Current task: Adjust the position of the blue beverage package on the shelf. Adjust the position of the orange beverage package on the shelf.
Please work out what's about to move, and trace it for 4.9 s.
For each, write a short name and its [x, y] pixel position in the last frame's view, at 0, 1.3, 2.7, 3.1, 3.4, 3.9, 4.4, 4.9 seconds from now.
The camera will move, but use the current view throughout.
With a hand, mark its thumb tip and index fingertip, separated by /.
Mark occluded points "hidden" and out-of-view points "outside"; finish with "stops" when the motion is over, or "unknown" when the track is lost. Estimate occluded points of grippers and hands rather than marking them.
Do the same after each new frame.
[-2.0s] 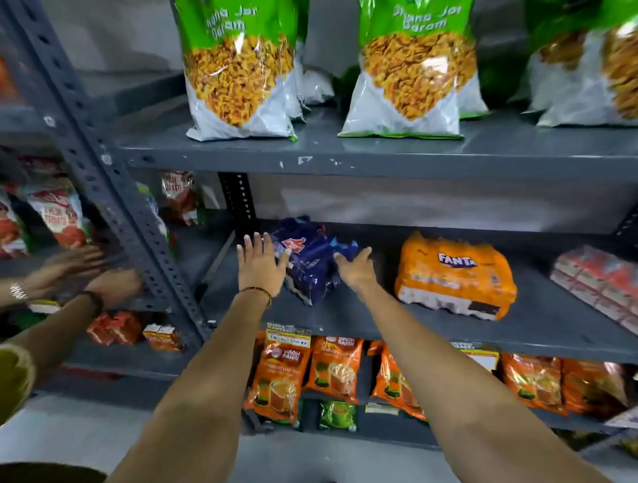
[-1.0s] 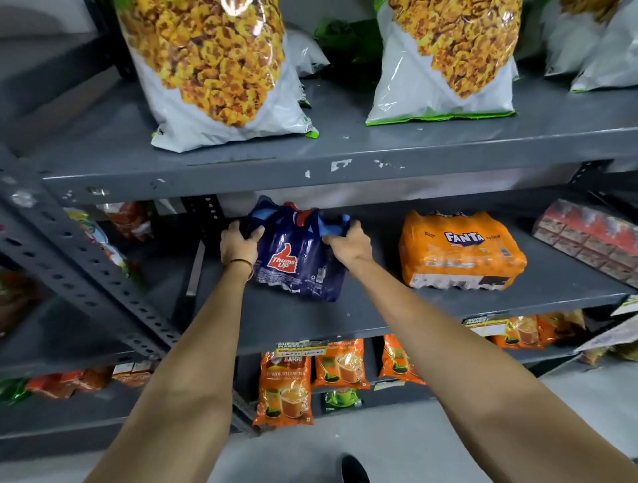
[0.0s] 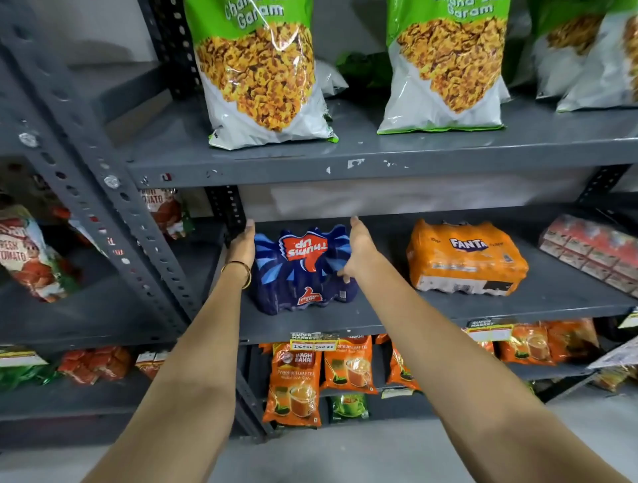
blue Thums Up bottle pack: [303, 269] [305, 277] [292, 285] [293, 285] [295, 286] [279, 285] stops
orange Fanta bottle pack: [466, 257] [466, 257] [466, 257] [466, 257] [466, 257] [455, 259] [444, 261] [456, 237]
left hand: [250, 220]/[252, 232] [288, 224]/[281, 219] [247, 264]/[235, 255] [248, 261]/[235, 254] [254, 250]/[232, 231] [424, 219]/[397, 217] [432, 232]/[410, 241] [447, 245]/[425, 230]
right hand: [344, 220]/[334, 240] [312, 274]/[311, 264] [326, 257]/[326, 261] [327, 256]/[326, 260] [357, 245]/[361, 250] [511, 222]/[504, 230] [495, 229]/[493, 241] [509, 248]/[514, 239]

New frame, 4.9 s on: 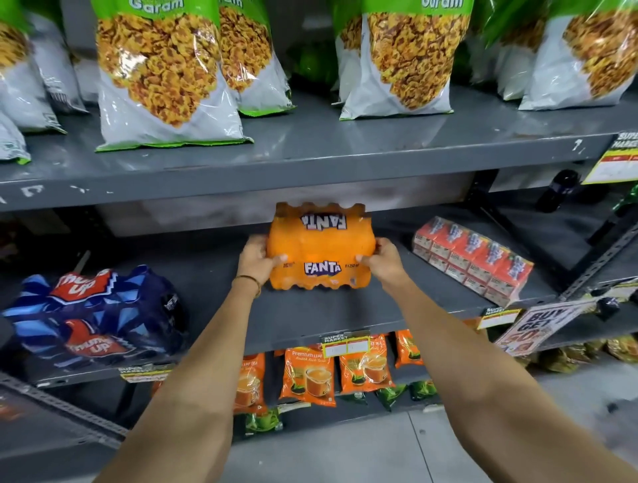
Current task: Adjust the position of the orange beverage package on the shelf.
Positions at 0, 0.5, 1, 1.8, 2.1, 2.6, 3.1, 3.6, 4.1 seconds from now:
orange Fanta bottle pack: [321, 247] [324, 262] [314, 261] [313, 266] [315, 265] [318, 265] [319, 280] [319, 287] [320, 288]
left hand: [287, 261]/[272, 244] [263, 239]/[257, 233] [282, 239]/[281, 241] [295, 217]/[298, 206] [284, 227]/[284, 223] [285, 240]/[271, 244] [279, 255]/[269, 257] [277, 264]/[268, 265] [279, 263]/[270, 266]
right hand: [355, 260]/[366, 248] [363, 281]/[374, 278] [363, 217]/[352, 248] [323, 259]/[338, 257] [343, 243]/[358, 243] [351, 228]/[364, 240] [355, 242]/[366, 254] [356, 247]/[368, 258] [356, 249]/[368, 258]

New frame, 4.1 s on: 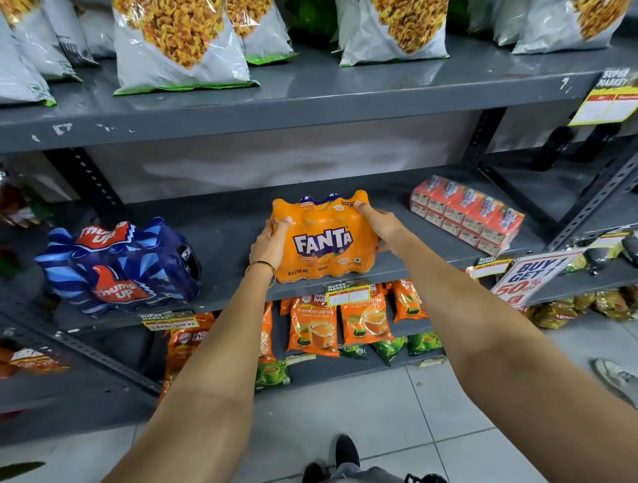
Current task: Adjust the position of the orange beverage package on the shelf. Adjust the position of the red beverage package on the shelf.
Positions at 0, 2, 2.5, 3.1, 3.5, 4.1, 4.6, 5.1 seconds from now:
red Maaza juice carton pack: [467, 215] [457, 196] [454, 203] [463, 211] [468, 212] [470, 213] [468, 213] [476, 214]
left hand: [285, 212]/[276, 219] [419, 155]/[421, 177] [412, 164]/[419, 182] [436, 196]/[446, 214] [437, 191]/[448, 213] [444, 178]/[435, 177] [452, 201]/[440, 189] [468, 220]/[449, 202]
right hand: [357, 199]/[368, 211] [531, 154]/[506, 188] [531, 175]/[520, 201] [507, 161]/[487, 177] [477, 149]/[467, 174] [516, 224]/[509, 210] [523, 201]/[503, 189] [533, 214]/[512, 190]

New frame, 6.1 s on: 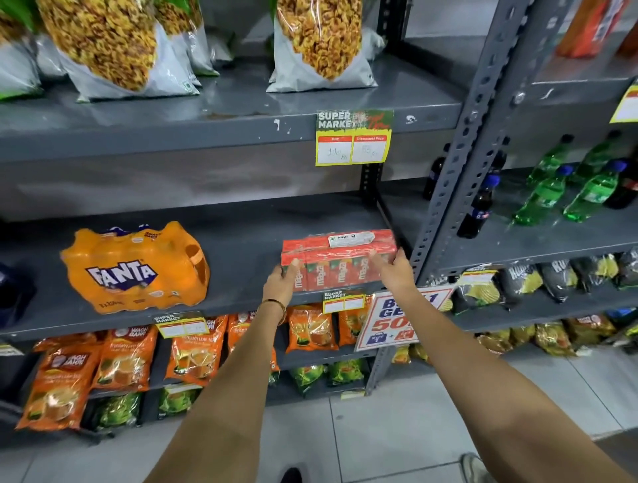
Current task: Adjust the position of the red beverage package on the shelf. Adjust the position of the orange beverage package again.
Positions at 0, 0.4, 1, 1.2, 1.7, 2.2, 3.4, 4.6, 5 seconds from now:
blue Thums Up bottle pack: [13, 296] [13, 296] [13, 296] [13, 296] [13, 296] [13, 296] [13, 296] [92, 273] [102, 273]
orange Fanta bottle pack: [136, 269] [136, 269] [136, 269] [136, 269] [136, 269] [135, 268] [153, 268] [113, 273] [113, 273]
red Maaza juice carton pack: [338, 260] [338, 260] [339, 259] [341, 259] [366, 257] stops
left hand: [297, 259]/[292, 268] [294, 259]/[296, 270] [296, 258]/[297, 268] [297, 261]/[294, 268] [150, 237]/[130, 218] [48, 252]/[87, 264] [83, 249]/[116, 259] outside outside
right hand: [372, 249]/[396, 249] [382, 244]/[388, 246] [384, 246]/[390, 247] [384, 248]/[404, 248] [240, 242]/[267, 227] [151, 239]/[198, 240] [183, 235]/[207, 245] outside outside

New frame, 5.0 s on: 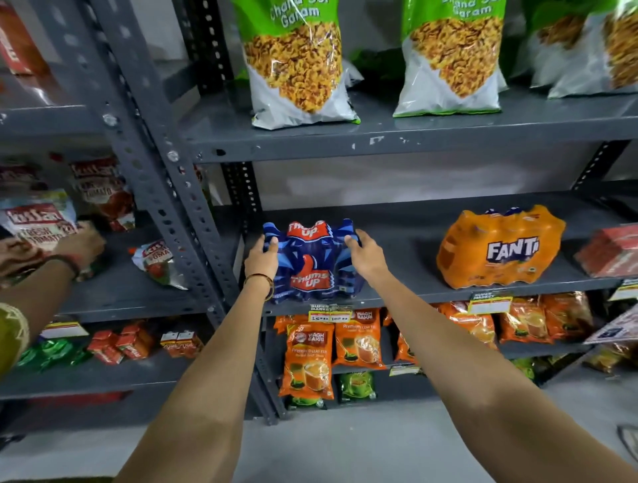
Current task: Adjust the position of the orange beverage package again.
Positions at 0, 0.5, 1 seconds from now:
blue Thums Up bottle pack: [312, 261] [319, 260] [331, 259]
left hand: [273, 238]/[262, 235] [278, 237]/[268, 235] [292, 238]/[281, 234]
right hand: [351, 235]/[356, 231] [355, 234]/[356, 233] [368, 234]/[368, 231]

